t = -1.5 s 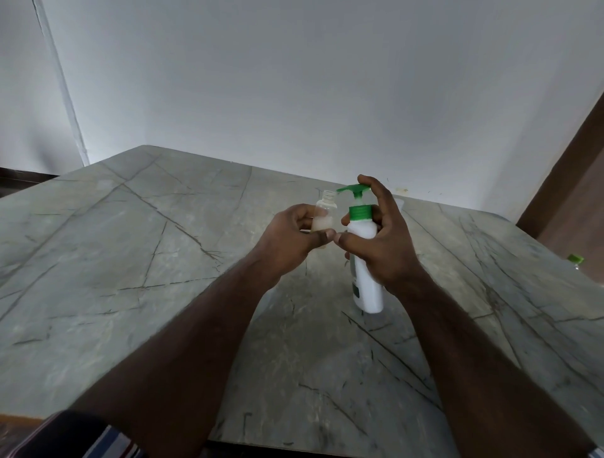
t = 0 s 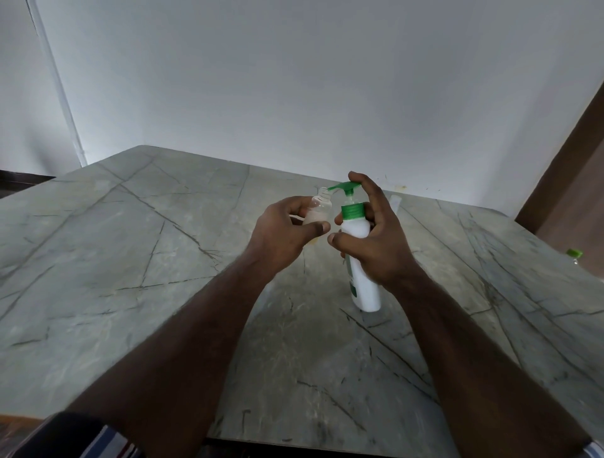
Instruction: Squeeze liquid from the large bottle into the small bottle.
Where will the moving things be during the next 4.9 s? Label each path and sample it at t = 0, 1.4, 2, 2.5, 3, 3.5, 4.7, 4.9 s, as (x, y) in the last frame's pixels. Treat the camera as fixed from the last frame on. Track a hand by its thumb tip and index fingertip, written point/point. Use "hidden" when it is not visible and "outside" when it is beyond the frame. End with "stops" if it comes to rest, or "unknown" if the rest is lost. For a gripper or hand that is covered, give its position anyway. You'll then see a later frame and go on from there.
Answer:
left hand: (326, 221)/(315, 198) (330, 226)/(321, 203) (330, 225)/(322, 202) (329, 224)/(319, 199) (328, 224)/(319, 200) (329, 225)/(320, 202) (335, 242)/(324, 204) (335, 237)/(324, 204)
right hand: (328, 237)/(351, 175) (327, 235)/(344, 188) (327, 234)/(344, 185) (326, 236)/(344, 183) (326, 236)/(343, 181) (325, 235)/(342, 182) (333, 234)/(349, 181) (331, 235)/(350, 175)

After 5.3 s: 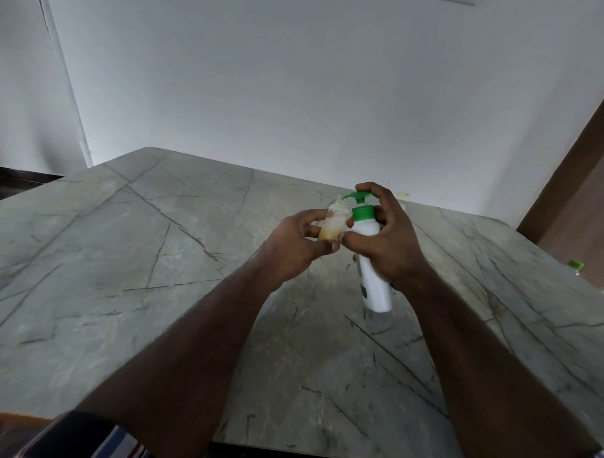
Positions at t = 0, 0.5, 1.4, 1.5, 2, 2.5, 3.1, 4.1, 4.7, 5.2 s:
large white bottle with green pump: (371, 254) (372, 254) (359, 247) (360, 246) (369, 251) stops
small clear bottle: (334, 223) (328, 220) (330, 213) (332, 213) (340, 218) (352, 217) stops
left hand: (340, 244)/(331, 211) (334, 239)/(324, 206) (335, 231)/(324, 196) (339, 232)/(328, 197) (346, 238)/(335, 202) (356, 235)/(347, 199) (356, 234)/(346, 198) (351, 231)/(342, 195) stops
right hand: (340, 238)/(358, 188) (338, 238)/(360, 177) (331, 237)/(361, 180) (337, 229)/(365, 183) (384, 185)/(383, 191) (380, 188)/(385, 190) (382, 191)/(385, 191) (380, 191)/(382, 191) (383, 191)/(381, 190) (376, 186)/(378, 187)

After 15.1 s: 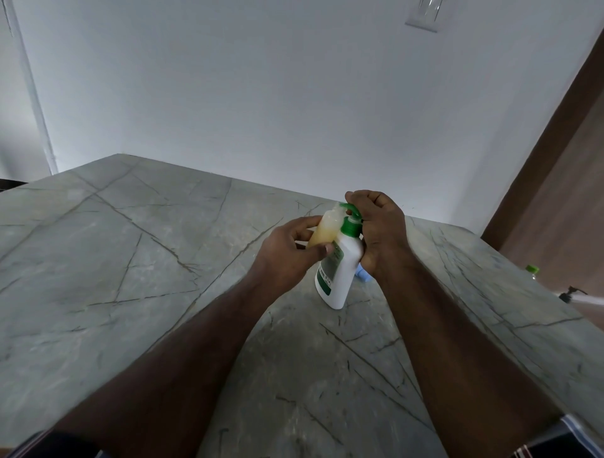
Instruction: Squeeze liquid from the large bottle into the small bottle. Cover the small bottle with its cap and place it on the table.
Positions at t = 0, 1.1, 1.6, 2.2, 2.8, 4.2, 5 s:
large white bottle with green pump: (340, 262) (339, 260) (300, 233) stops
small clear bottle: (326, 229) (313, 229) (285, 216) (295, 227) (310, 243) (317, 243) (319, 241)
blue spray cap with tube: (362, 274) (362, 274) (362, 274) (360, 274) (359, 254) (351, 192) (341, 198)
left hand: (331, 244)/(323, 216) (318, 242)/(311, 217) (289, 229)/(281, 213) (301, 238)/(292, 224) (317, 252)/(308, 234) (323, 254)/(311, 230) (325, 252)/(314, 230)
right hand: (347, 198)/(350, 197) (331, 247)/(342, 230) (294, 230)/(299, 203) (362, 261)/(367, 261) (349, 258)/(358, 253) (353, 200)/(343, 174) (343, 204)/(332, 180)

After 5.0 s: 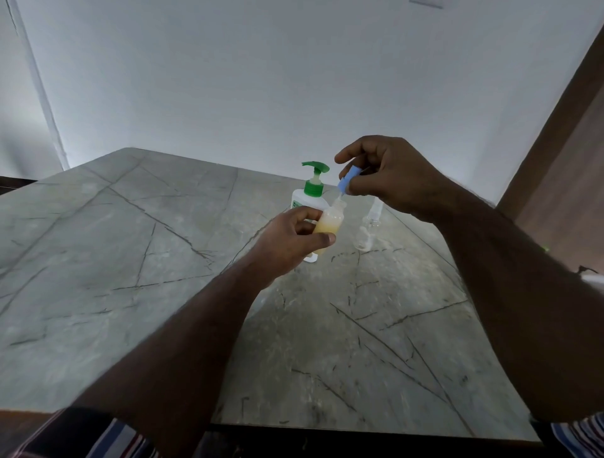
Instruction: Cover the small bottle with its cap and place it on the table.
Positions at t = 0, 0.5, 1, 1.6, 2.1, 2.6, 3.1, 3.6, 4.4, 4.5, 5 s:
small clear bottle: (327, 225) (327, 223) (328, 225) (328, 225) (326, 225) (327, 222) (333, 225) (340, 231) (355, 230) (350, 234) (348, 239)
blue spray cap with tube: (349, 179) (353, 180) (343, 194) (342, 197) (340, 192) (338, 188) (343, 193) (345, 195) (364, 204) (357, 209) (356, 215)
left hand: (334, 234)/(322, 214) (333, 233)/(323, 213) (333, 232)/(325, 212) (334, 232)/(327, 215) (333, 229)/(325, 213) (334, 226)/(326, 212) (339, 229)/(331, 215) (344, 231)/(338, 218) (335, 234)/(327, 223) stops
right hand: (351, 187)/(339, 164) (355, 184)/(343, 161) (348, 203)/(334, 180) (331, 181)/(340, 164) (334, 193)/(339, 158) (334, 196)/(335, 162) (337, 194)/(340, 175) (339, 200)/(345, 183) (357, 203)/(361, 188) (352, 206)/(356, 191) (350, 209)/(356, 191)

